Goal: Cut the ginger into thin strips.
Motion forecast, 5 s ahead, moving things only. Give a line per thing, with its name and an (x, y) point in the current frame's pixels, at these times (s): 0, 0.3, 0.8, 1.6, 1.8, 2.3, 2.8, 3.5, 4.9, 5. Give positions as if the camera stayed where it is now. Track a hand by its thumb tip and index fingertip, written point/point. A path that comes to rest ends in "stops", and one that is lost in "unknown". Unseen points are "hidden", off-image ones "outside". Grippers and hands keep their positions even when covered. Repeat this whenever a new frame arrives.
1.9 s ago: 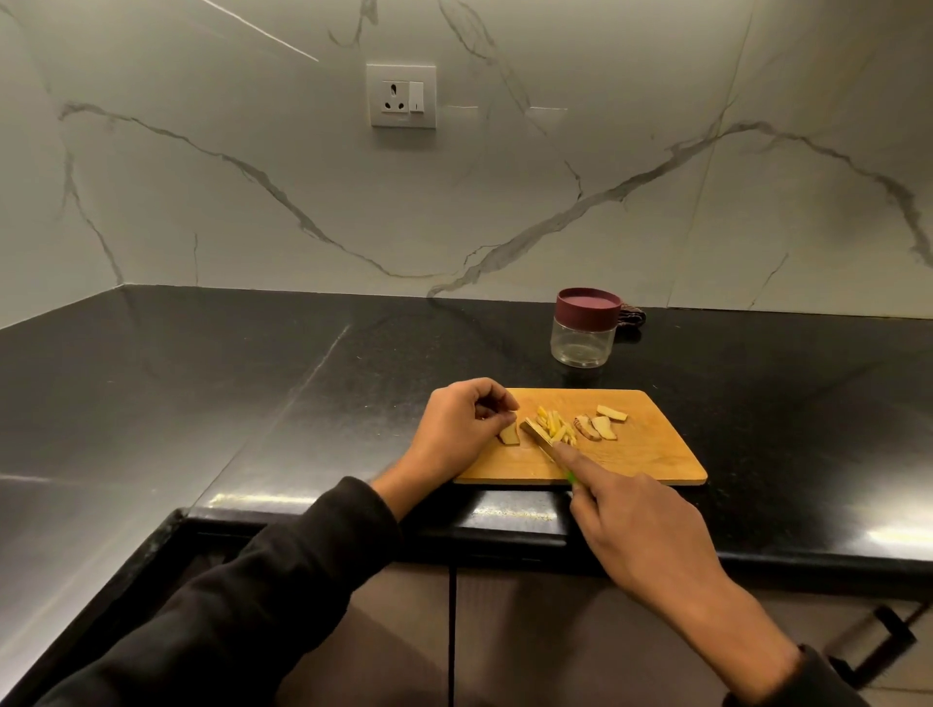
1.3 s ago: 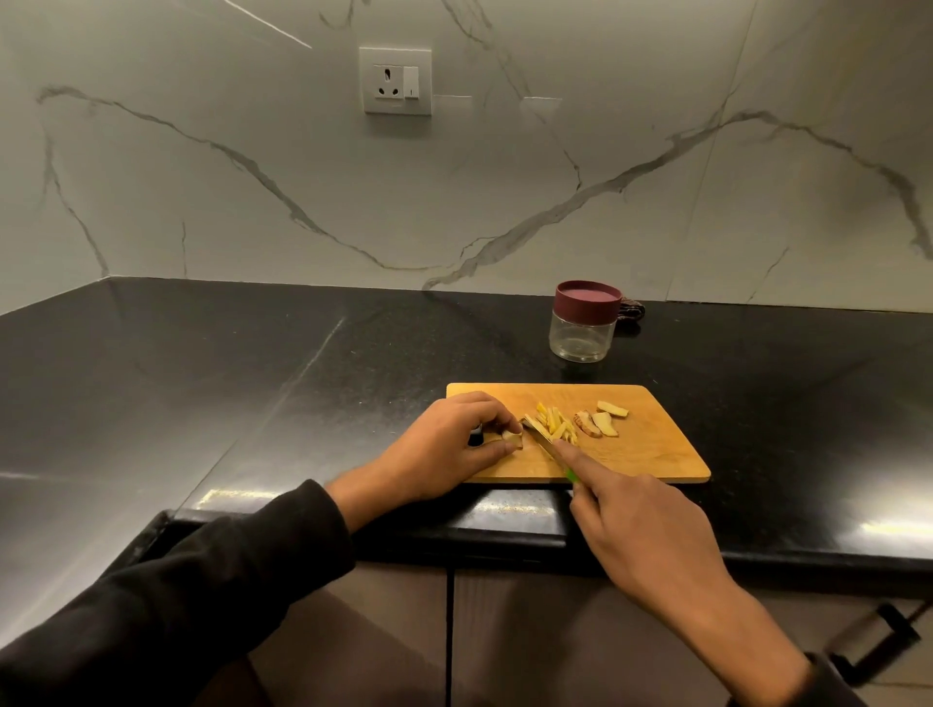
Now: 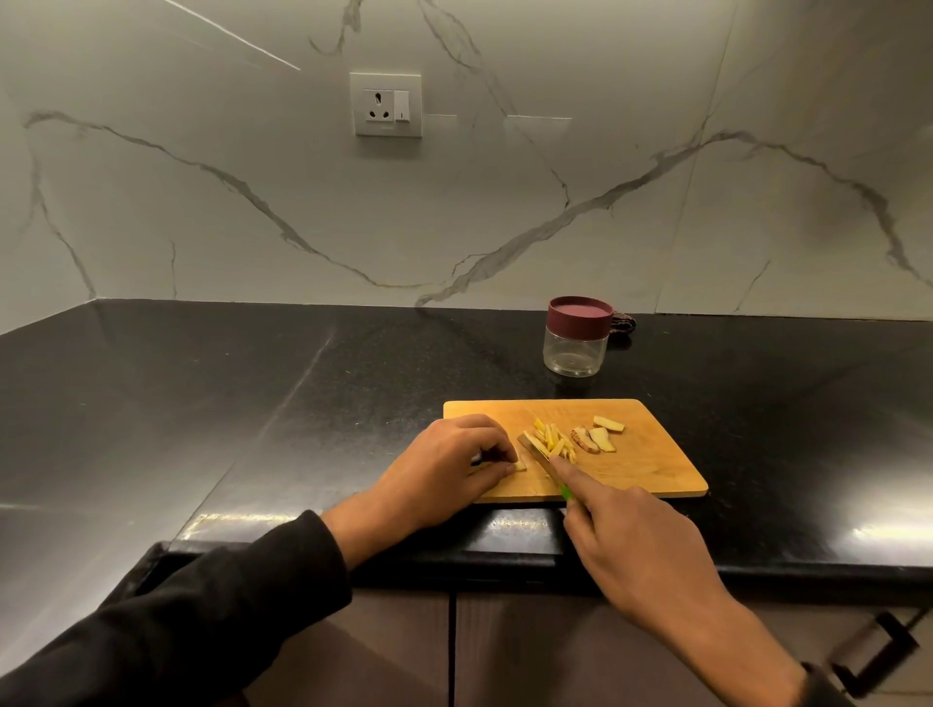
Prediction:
small knife with green handle: (550, 466) (540, 467) (529, 471) (535, 490) (542, 489) (540, 487) (541, 487) (530, 466) stops
left hand: (513, 466)/(519, 457) (515, 463)/(525, 457) (514, 465)/(523, 459) (511, 465)/(524, 457) (511, 465)/(524, 459) (500, 462)/(532, 449) (497, 460)/(537, 447) (512, 463)/(524, 458) stops
right hand: (564, 480)/(552, 422) (552, 478)/(541, 418) (540, 480)/(530, 417) (563, 530)/(541, 454) (582, 525)/(554, 449) (592, 531)/(556, 450) (592, 532)/(557, 455) (544, 487)/(533, 424) stops

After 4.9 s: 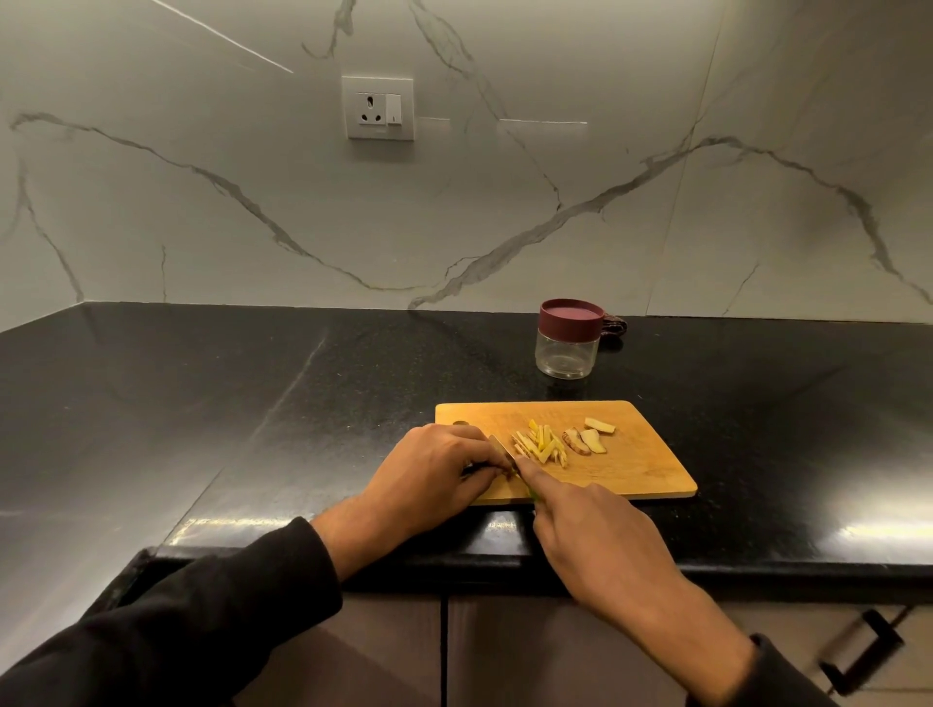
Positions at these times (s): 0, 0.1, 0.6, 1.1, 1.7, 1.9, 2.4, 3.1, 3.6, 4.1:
small knife with green handle: (518, 471) (518, 470) (517, 473) (524, 489) (528, 486) (528, 486) (529, 486) (527, 473) (520, 473) (519, 473)
left hand: (501, 466)/(514, 461) (501, 467)/(513, 462) (500, 467)/(511, 461) (499, 467)/(510, 462) (496, 459)/(508, 453) (495, 458)/(519, 444) (486, 458)/(522, 425) (489, 464)/(506, 463) stops
right hand: (536, 489)/(520, 427) (534, 489)/(519, 427) (535, 489)/(519, 425) (558, 528)/(532, 455) (583, 527)/(545, 451) (583, 529)/(544, 452) (581, 527)/(542, 453) (542, 494)/(528, 434) (531, 487)/(519, 427) (530, 488)/(516, 428)

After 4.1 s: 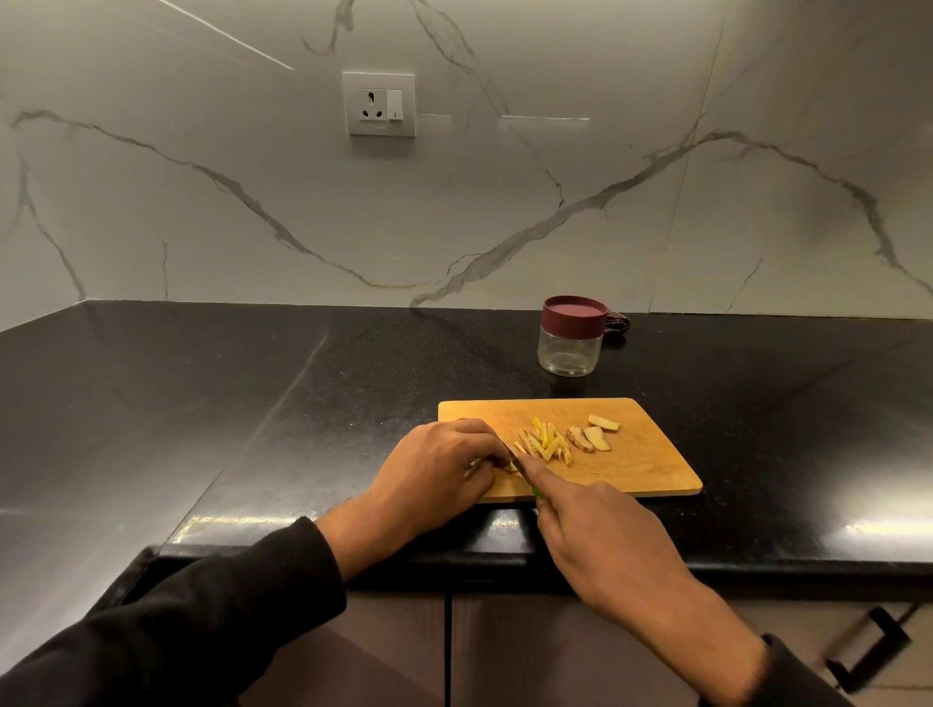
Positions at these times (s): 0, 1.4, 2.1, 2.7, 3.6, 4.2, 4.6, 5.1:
small knife with green handle: (523, 471) (531, 488) (530, 489) (537, 475) (517, 470) (517, 468) (528, 485) (540, 483)
left hand: (490, 463)/(510, 460) (491, 458)/(522, 448) (492, 458)/(531, 445) (484, 460)/(502, 464) stops
right hand: (534, 485)/(520, 425) (580, 533)/(543, 456) (580, 533)/(543, 456) (552, 498)/(544, 430) (527, 481)/(517, 419) (528, 483)/(516, 425) (553, 524)/(537, 451) (588, 530)/(554, 451)

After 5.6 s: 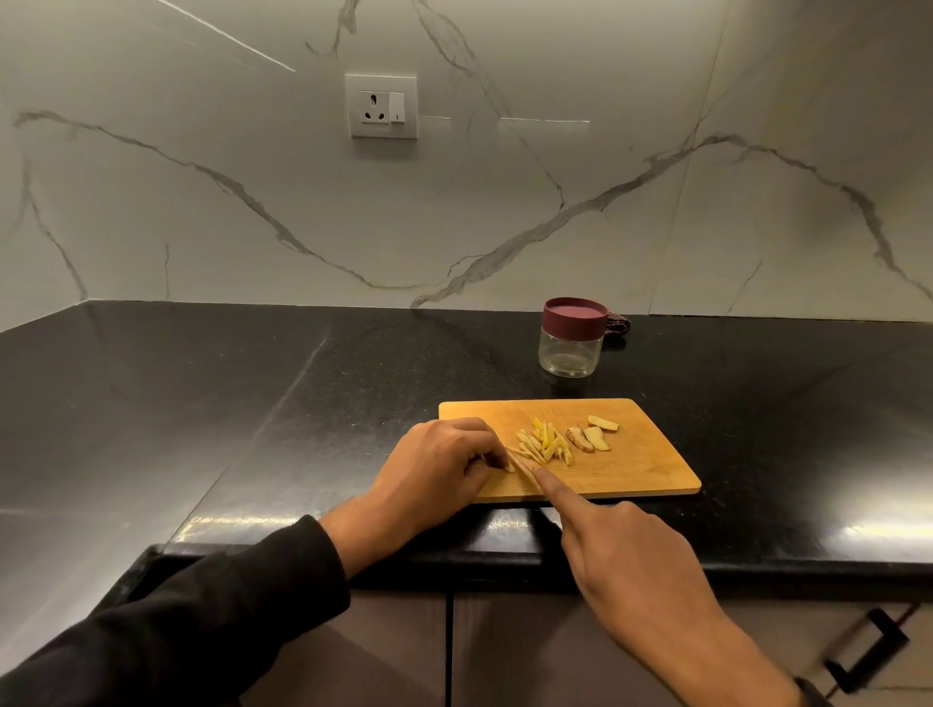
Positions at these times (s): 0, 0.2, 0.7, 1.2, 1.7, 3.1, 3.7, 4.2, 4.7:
small knife with green handle: (532, 477) (540, 469) (525, 470) (515, 468) (522, 481) (533, 466) (516, 469) (517, 474) (526, 484)
right hand: (561, 499)/(542, 430) (563, 493)/(553, 425) (541, 493)/(531, 428) (525, 487)/(516, 421) (550, 520)/(529, 447) (552, 494)/(542, 428) (525, 485)/(513, 429) (531, 496)/(519, 430) (570, 515)/(543, 440)

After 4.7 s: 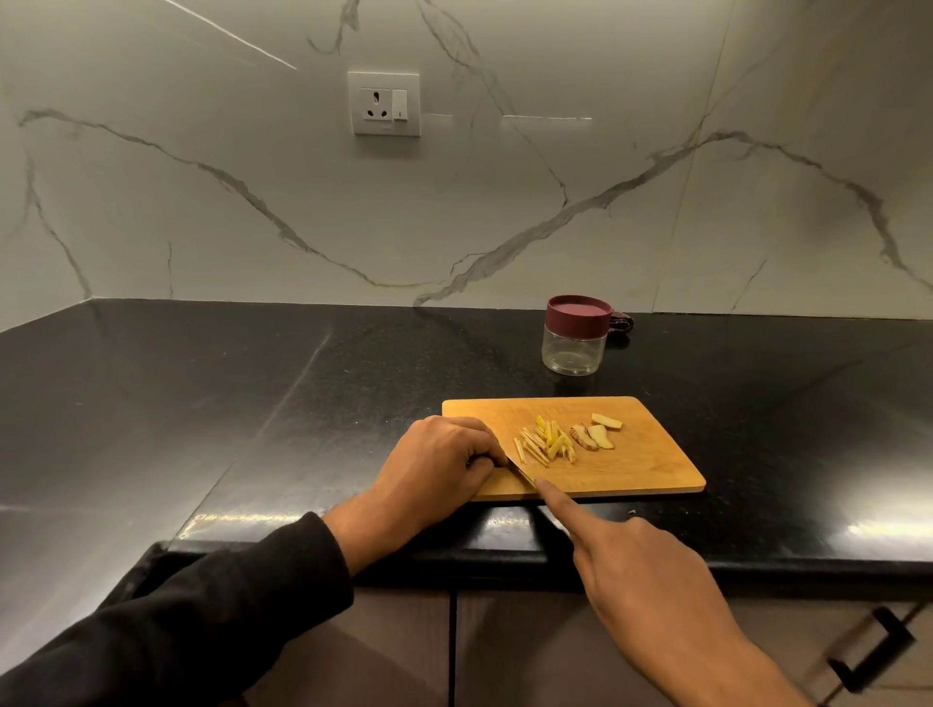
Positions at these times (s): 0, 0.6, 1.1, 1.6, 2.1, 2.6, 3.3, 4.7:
small knife with green handle: (531, 483) (546, 472) (527, 471) (527, 469) (527, 465) (540, 462) (546, 457) (559, 468)
left hand: (487, 456)/(507, 461) (490, 456)/(509, 462) (495, 453)/(515, 455) (479, 445)/(496, 444) (474, 440)/(488, 440) (475, 441)/(488, 440) (476, 444)/(488, 442) (592, 434)/(575, 417)
right hand: (574, 513)/(547, 438) (571, 506)/(558, 435) (546, 499)/(533, 432) (547, 500)/(532, 434) (553, 488)/(535, 426) (565, 478)/(548, 417) (568, 474)/(547, 420) (571, 482)/(552, 436)

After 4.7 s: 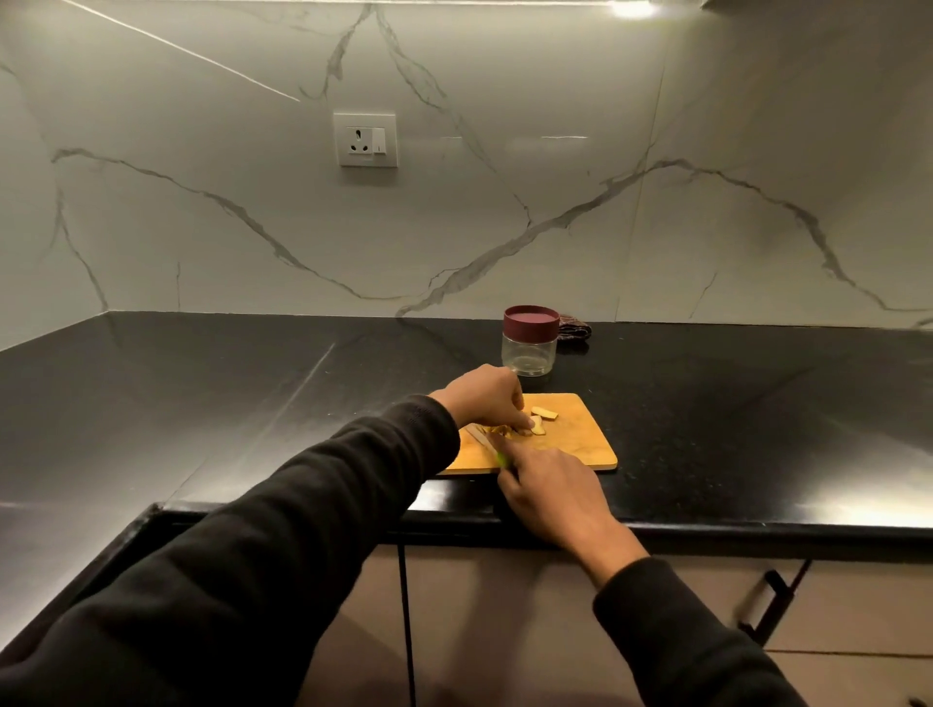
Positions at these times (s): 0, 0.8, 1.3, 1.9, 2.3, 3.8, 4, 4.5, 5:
small knife with green handle: (490, 448) (484, 444) (488, 446) (483, 444) (483, 443) (463, 447) (464, 448) (463, 454) (476, 459)
ginger slice with brown peel: (525, 424) (471, 390) (449, 435) (445, 441) (448, 439) (451, 439) stops
left hand: (530, 424)/(519, 410) (477, 373)/(474, 376) (458, 420)/(454, 420) (456, 441)/(457, 434) (451, 440)/(460, 422) (453, 434)/(459, 431) stops
right hand: (498, 459)/(487, 421) (498, 455)/(486, 414) (500, 451)/(491, 413) (499, 452)/(489, 412) (499, 452)/(491, 409) (460, 450)/(459, 411) (464, 459)/(464, 413) (478, 482)/(473, 427) (502, 489)/(490, 427)

